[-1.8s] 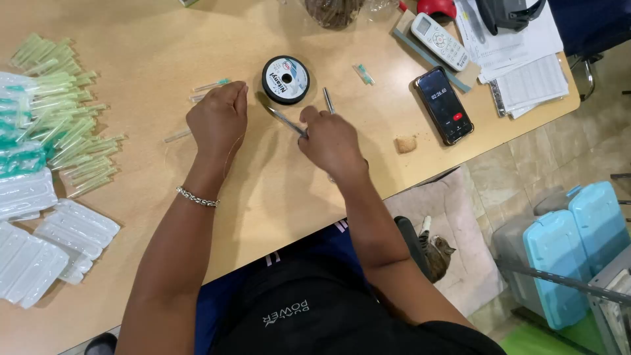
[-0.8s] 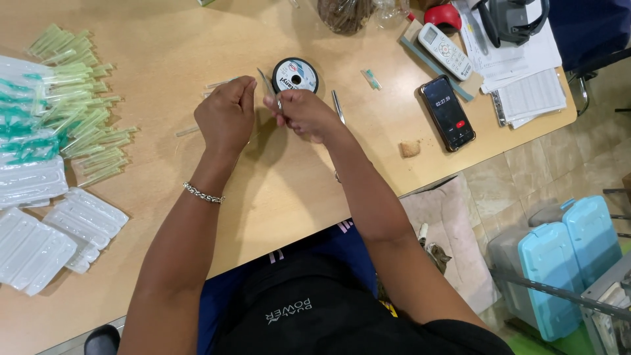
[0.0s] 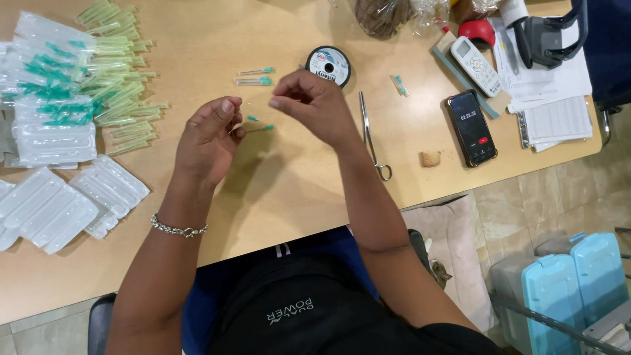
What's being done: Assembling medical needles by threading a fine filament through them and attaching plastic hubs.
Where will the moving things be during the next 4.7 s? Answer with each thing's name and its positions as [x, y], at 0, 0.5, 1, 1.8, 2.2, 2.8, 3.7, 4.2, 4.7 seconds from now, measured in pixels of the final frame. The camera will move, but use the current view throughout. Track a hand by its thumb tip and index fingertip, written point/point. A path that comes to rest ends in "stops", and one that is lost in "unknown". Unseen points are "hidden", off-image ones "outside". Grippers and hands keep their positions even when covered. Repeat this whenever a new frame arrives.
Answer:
small steel scissors: [308, 82] [314, 98] stops
thin steel needle: [254, 130] [254, 130] [254, 130] [238, 116] [229, 109] [240, 112] [220, 108] stops
green plastic needle hub: [268, 127] [268, 127] [268, 127] [240, 106] [224, 95] [230, 101] [199, 92] [205, 95] [204, 94]
fine clear filament: [256, 114] [240, 115] hidden hidden [255, 107] [257, 107] [249, 123] stops
left hand: [229, 101]/[238, 99] [234, 106]/[243, 105] [202, 95]/[210, 95] [259, 122]/[263, 122] [230, 104]/[221, 88] [236, 110]/[232, 95] [210, 98]/[202, 85] [215, 101]/[207, 88] [215, 102]/[207, 87]
right hand: [272, 103]/[276, 93] [229, 130]/[236, 108] [295, 92]/[295, 87] [352, 56]/[352, 57] [259, 109]/[262, 107] [262, 101]/[266, 109] [256, 122]/[258, 123] [256, 124]/[259, 129] [254, 122]/[257, 128]

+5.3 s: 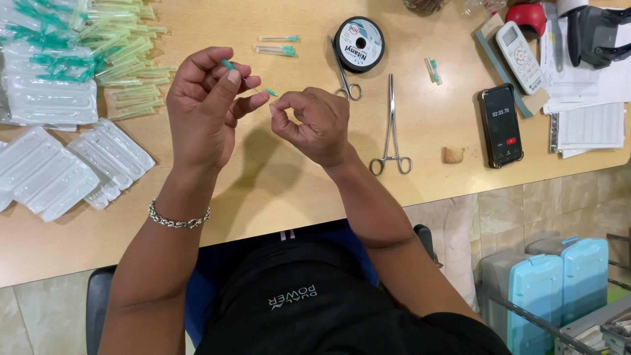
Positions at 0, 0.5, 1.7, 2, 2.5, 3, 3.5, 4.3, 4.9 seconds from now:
thin steel needle: [247, 83] [247, 83] [232, 74] [240, 79] [244, 79] [239, 77] [270, 103] [279, 121] [279, 121]
green plastic needle hub: [227, 64] [227, 64] [210, 57] [219, 60] [220, 60] [217, 58] [263, 84] [278, 99] [277, 98]
fine clear filament: [269, 104] [269, 104] [259, 102] [260, 101] [266, 110] [272, 119] [277, 127] [278, 104] [278, 89]
left hand: [238, 73]/[228, 55] [238, 74]/[228, 54] [221, 62]/[211, 48] [229, 66]/[220, 51] [231, 67]/[213, 44] [225, 64]/[205, 41] [269, 93]/[244, 57] [279, 110]/[281, 92] [278, 106]/[280, 90]
right hand: [279, 99]/[281, 106] [276, 98]/[280, 106] [265, 106]/[274, 98] [265, 102]/[270, 100] [257, 111]/[274, 81] [258, 105]/[277, 85] [275, 90]/[273, 78] [367, 35]/[365, 43] [283, 86]/[276, 82]

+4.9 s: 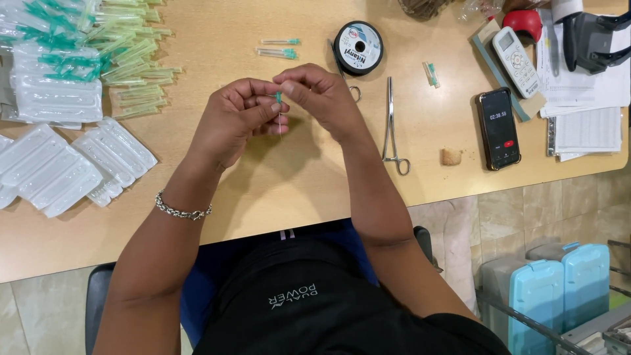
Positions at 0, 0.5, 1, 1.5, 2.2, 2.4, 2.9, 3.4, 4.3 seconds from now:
thin steel needle: [280, 120] [281, 120] [282, 121] [281, 120] [281, 121] [281, 121] [277, 115] [266, 87] [273, 83]
green plastic needle hub: [278, 98] [280, 98] [281, 100] [281, 98] [280, 99] [281, 99] [273, 93] [252, 75] [257, 77]
left hand: [279, 106]/[281, 90] [281, 107]/[281, 93] [283, 110]/[282, 96] [282, 107]/[282, 94] [281, 108]/[281, 94] [281, 108]/[281, 93] [275, 103]/[274, 85] [257, 83]/[247, 67] [257, 81]/[252, 71]
right hand: [284, 86]/[277, 82] [350, 36]/[346, 39] [292, 78]/[287, 76] [285, 85]/[281, 81] [297, 75]/[292, 70] [287, 83]/[286, 83] [290, 77]/[287, 78] [270, 97]/[271, 103] [281, 88]/[279, 89]

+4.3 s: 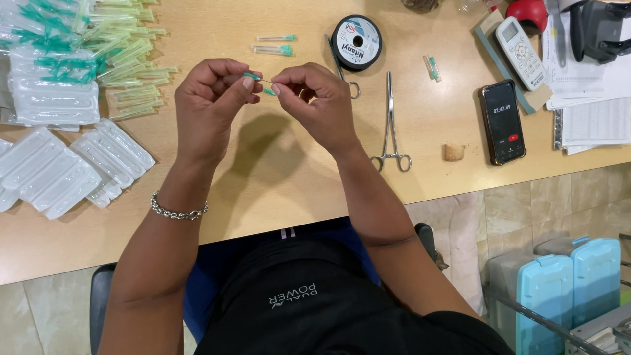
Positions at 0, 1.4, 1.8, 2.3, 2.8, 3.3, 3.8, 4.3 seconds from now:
long steel forceps: [389, 121] [391, 117] [392, 118] [388, 122] [304, 154] [285, 131] stops
thin steel needle: [268, 82] [275, 80] [278, 80] [285, 86] [283, 81] [286, 86] stops
left hand: [251, 80]/[246, 70] [251, 80]/[251, 77] [255, 81]/[254, 78] [263, 86]/[261, 81] [259, 84]/[259, 81] [264, 88]/[261, 85] [268, 89]/[264, 88] [267, 88]/[265, 88]
right hand: [276, 87]/[274, 88] [383, 167]/[402, 151] [389, 168]/[408, 144] [388, 174]/[405, 159] [307, 233]/[300, 195] [275, 197]/[287, 187] [272, 199]/[287, 192] [271, 192]/[287, 190]

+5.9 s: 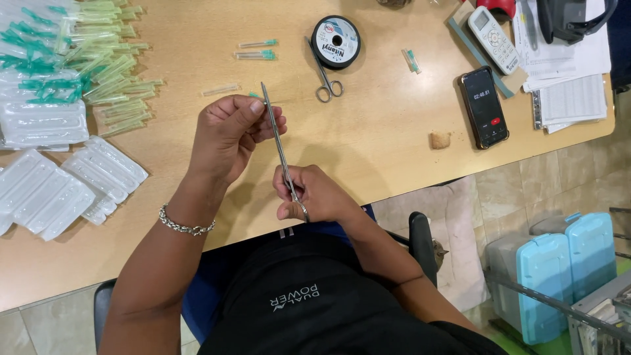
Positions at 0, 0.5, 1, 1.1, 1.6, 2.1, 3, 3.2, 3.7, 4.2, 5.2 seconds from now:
long steel forceps: [279, 144] [375, 119] [383, 102] stops
thin steel needle: [277, 103] [245, 70] [262, 92] [268, 93] [286, 122] [270, 107] [245, 81] [249, 90] [248, 91] [248, 91] [259, 110]
left hand: [261, 104]/[262, 107] [222, 80]/[232, 79] [238, 90]/[248, 93] [242, 95]/[253, 97] [279, 120]/[282, 125] [168, 72]/[176, 75] [82, 44]/[40, 29] [247, 93]/[237, 81] [246, 96]/[242, 106] [242, 96]/[237, 97] [262, 111]/[258, 108]
right hand: [272, 219]/[286, 200] [348, 169]/[366, 155] [374, 147]/[391, 137] [374, 137]/[388, 127] [285, 125]/[285, 116] [412, 79]/[423, 64] [253, 77]/[255, 81] [255, 88]/[263, 89] [261, 94]/[266, 99] [262, 92]/[262, 86] [266, 82]/[260, 78]

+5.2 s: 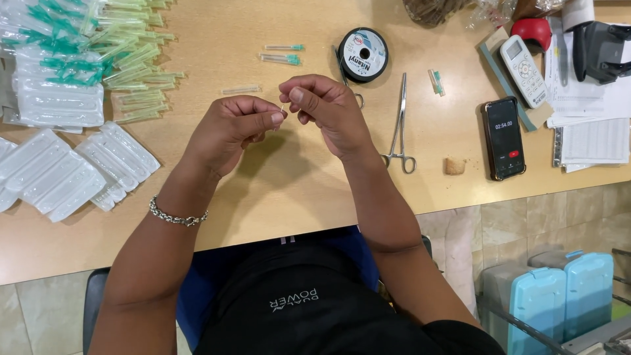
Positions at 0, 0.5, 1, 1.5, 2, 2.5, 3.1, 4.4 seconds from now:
right hand: [292, 90]/[286, 86] [286, 99]/[284, 98] [291, 94]/[287, 96] [289, 96]/[289, 101] [291, 95]/[290, 100] [291, 92]/[290, 97] [287, 101]/[285, 102] [286, 103]/[286, 106]

